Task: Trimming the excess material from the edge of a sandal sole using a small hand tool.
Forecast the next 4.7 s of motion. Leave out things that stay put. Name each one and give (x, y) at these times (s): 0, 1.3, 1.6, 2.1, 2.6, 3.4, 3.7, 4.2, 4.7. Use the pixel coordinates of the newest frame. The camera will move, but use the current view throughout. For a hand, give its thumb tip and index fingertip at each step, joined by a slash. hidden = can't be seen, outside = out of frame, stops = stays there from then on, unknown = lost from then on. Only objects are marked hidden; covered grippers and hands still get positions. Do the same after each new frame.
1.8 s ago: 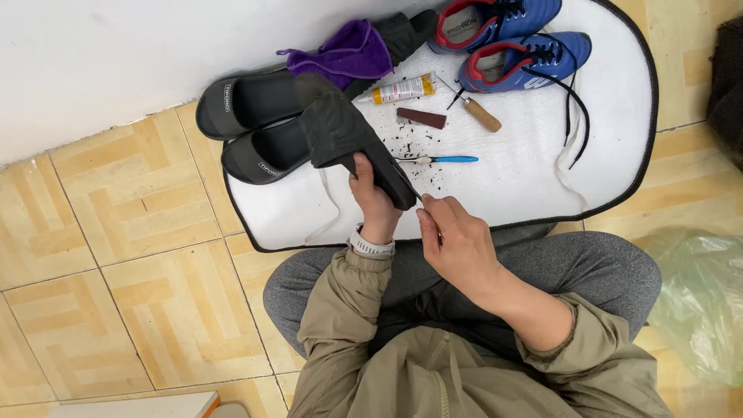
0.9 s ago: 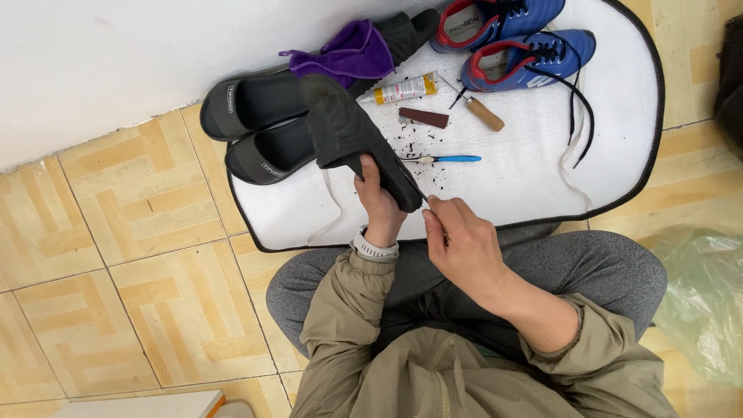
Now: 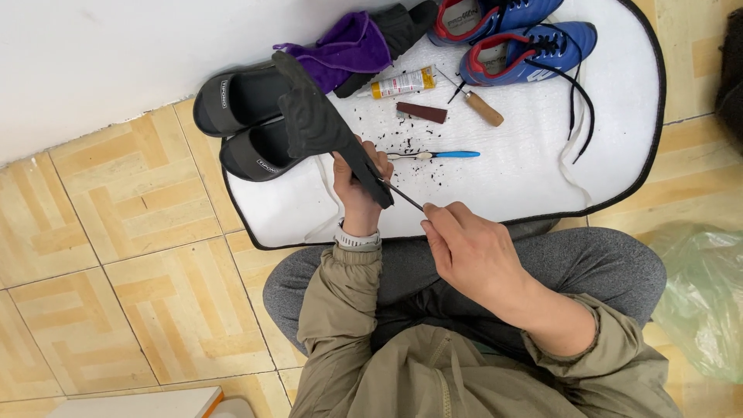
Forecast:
dark textured slide sandal: (329, 128) (324, 131) (315, 128) (334, 128) (366, 132) (327, 141) (316, 143) (331, 144) (326, 143)
wooden-handled trimming tool with dark blade: (424, 211) (416, 206) (420, 215) (431, 194) (426, 195) (420, 210) (412, 214) (417, 205) (415, 208)
left hand: (329, 149)/(357, 158) (330, 155)/(344, 160) (316, 153)/(338, 159) (330, 147)/(361, 152) (356, 154)/(388, 171) (322, 158)/(357, 168) (313, 161)/(347, 167) (335, 163)/(359, 174) (332, 163)/(358, 172)
right hand: (426, 217)/(424, 212) (422, 215)/(419, 210) (426, 222)/(427, 225) (416, 198)/(415, 181) (410, 193)/(409, 190) (421, 211)/(418, 206) (412, 218)/(413, 212) (422, 210)/(421, 197) (418, 213)/(416, 207)

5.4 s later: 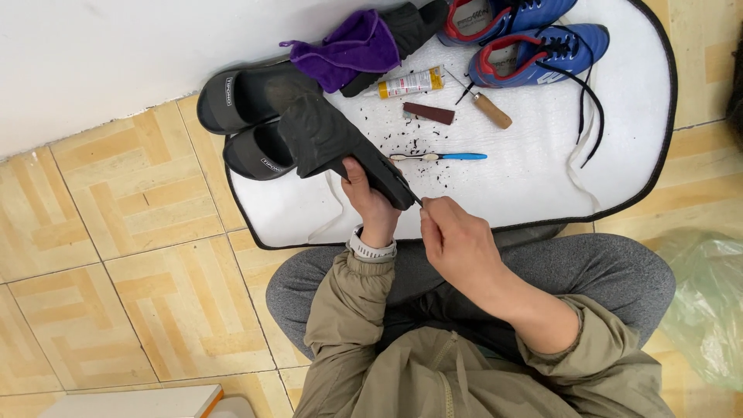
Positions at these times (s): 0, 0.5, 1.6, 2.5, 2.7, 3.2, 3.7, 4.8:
wooden-handled trimming tool with dark blade: (421, 203) (426, 211) (425, 209) (427, 205) (421, 205) (427, 214) (420, 210) (420, 221)
right hand: (423, 208)/(419, 209) (430, 214)/(425, 209) (427, 215)/(425, 205) (429, 210)/(425, 202) (424, 207)/(420, 207) (426, 217)/(425, 212) (424, 214)/(418, 219) (422, 219)/(416, 225)

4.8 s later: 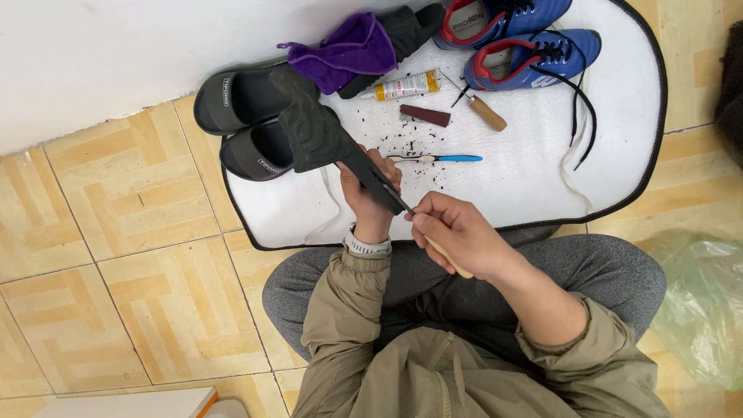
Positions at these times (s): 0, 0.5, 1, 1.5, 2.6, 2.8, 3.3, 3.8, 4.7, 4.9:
dark textured slide sandal: (331, 137) (333, 136) (346, 142) (353, 138) (336, 133) (353, 133) stops
wooden-handled trimming tool with dark blade: (419, 219) (422, 208) (419, 201) (426, 202) (425, 208) (430, 195) (429, 196) (431, 193) (427, 198) (430, 193)
left hand: (333, 159)/(364, 165) (335, 152)/(359, 162) (347, 158)/(372, 169) (353, 154)/(378, 167) (334, 149)/(357, 158) (354, 150)/(375, 160) (353, 147)/(373, 160) (355, 155)/(374, 165) stops
right hand: (422, 218)/(415, 224) (424, 213)/(422, 207) (420, 205)/(418, 201) (429, 207)/(427, 202) (429, 213)/(426, 204) (432, 201)/(430, 193) (432, 202)/(432, 196) (432, 197)/(427, 200) (429, 202)/(423, 208) (436, 195)/(433, 186)

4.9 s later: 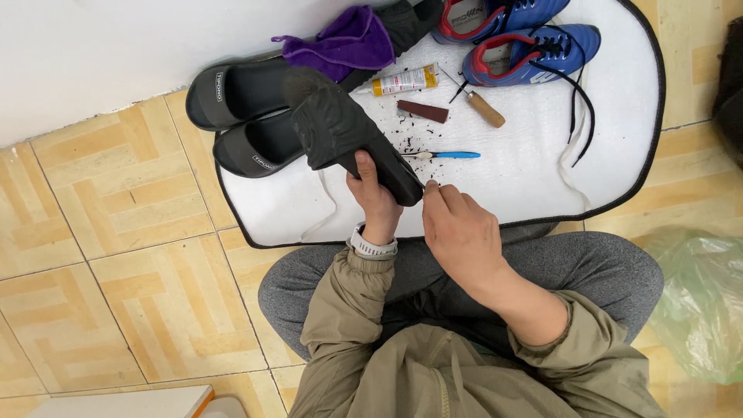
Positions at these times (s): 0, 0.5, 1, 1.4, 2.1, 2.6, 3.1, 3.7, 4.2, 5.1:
dark textured slide sandal: (347, 135) (347, 132) (343, 128) (352, 130) (344, 137) (354, 135) (338, 136) (348, 137) (362, 138) (370, 144)
wooden-handled trimming tool with dark blade: (425, 189) (419, 186) (423, 196) (425, 189) (420, 196) (428, 219) (427, 205) (424, 201) (439, 182) (465, 147)
left hand: (349, 150)/(370, 160) (349, 149)/(371, 160) (343, 144)/(364, 154) (354, 148)/(374, 158) (348, 158)/(371, 169) (353, 152)/(382, 165) (336, 153)/(368, 161) (353, 158)/(375, 169) (356, 151)/(388, 164) (367, 159)/(380, 170)
right hand: (431, 192)/(428, 183) (423, 191)/(422, 192) (429, 203)/(428, 189) (428, 196)/(429, 182) (424, 199)/(420, 189) (423, 205)/(420, 212) (427, 209)/(425, 204) (426, 205)/(423, 201) (438, 185)/(435, 184) (453, 138)/(455, 144)

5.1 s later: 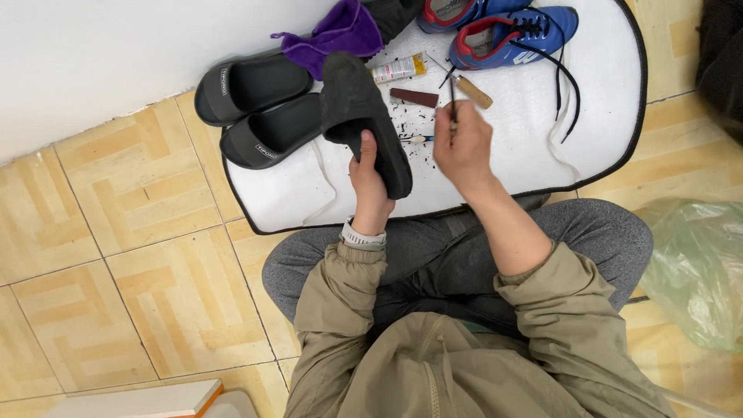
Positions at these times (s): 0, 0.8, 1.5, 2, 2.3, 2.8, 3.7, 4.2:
dark textured slide sandal: (365, 120) (255, 127) (154, 183) (182, 160) (191, 157) (204, 154) (266, 139) (287, 131)
wooden-handled trimming tool with dark blade: (453, 116) (457, 126) (419, 158) (430, 155) (415, 165) (407, 177) (452, 138) (456, 135)
blue and white toothbrush: (420, 138) (420, 138) (408, 153) (424, 144) (407, 161) (398, 180) (439, 140) (440, 143)
left hand: (362, 133)/(375, 146) (257, 150)/(289, 158) (166, 195)/(196, 185) (184, 172)/(221, 176) (190, 169)/(228, 175) (204, 166)/(242, 177) (262, 146)/(289, 165) (282, 140)/(309, 157)
right hand: (441, 107)/(444, 115) (444, 126)/(442, 124) (428, 165)/(433, 158) (432, 162)/(436, 161) (422, 171)/(425, 168) (411, 185)/(415, 179) (457, 146)/(462, 139) (463, 142)/(464, 133)

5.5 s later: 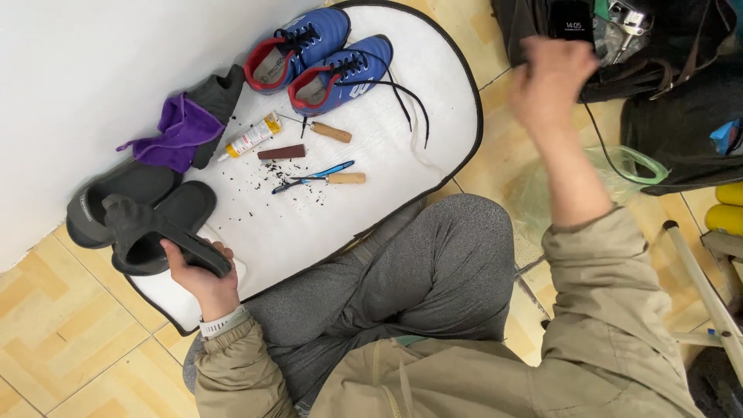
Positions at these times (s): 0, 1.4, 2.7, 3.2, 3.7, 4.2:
dark textured slide sandal: (159, 236) (176, 226) (192, 231) (188, 237) (191, 234) (198, 236)
wooden-handled trimming tool with dark blade: (329, 178) (311, 185) (263, 268) (259, 267) (267, 255) (265, 260)
left hand: (161, 245)/(188, 238) (173, 237)/(206, 244) (204, 247)/(232, 248) (199, 250)/(228, 250) (200, 249)/(228, 247) (208, 252)/(231, 251)
right hand: (528, 72)/(525, 40) (304, 187)/(307, 183) (264, 275)/(266, 270) (259, 275)/(266, 271) (268, 264)/(275, 262) (265, 272)/(273, 268)

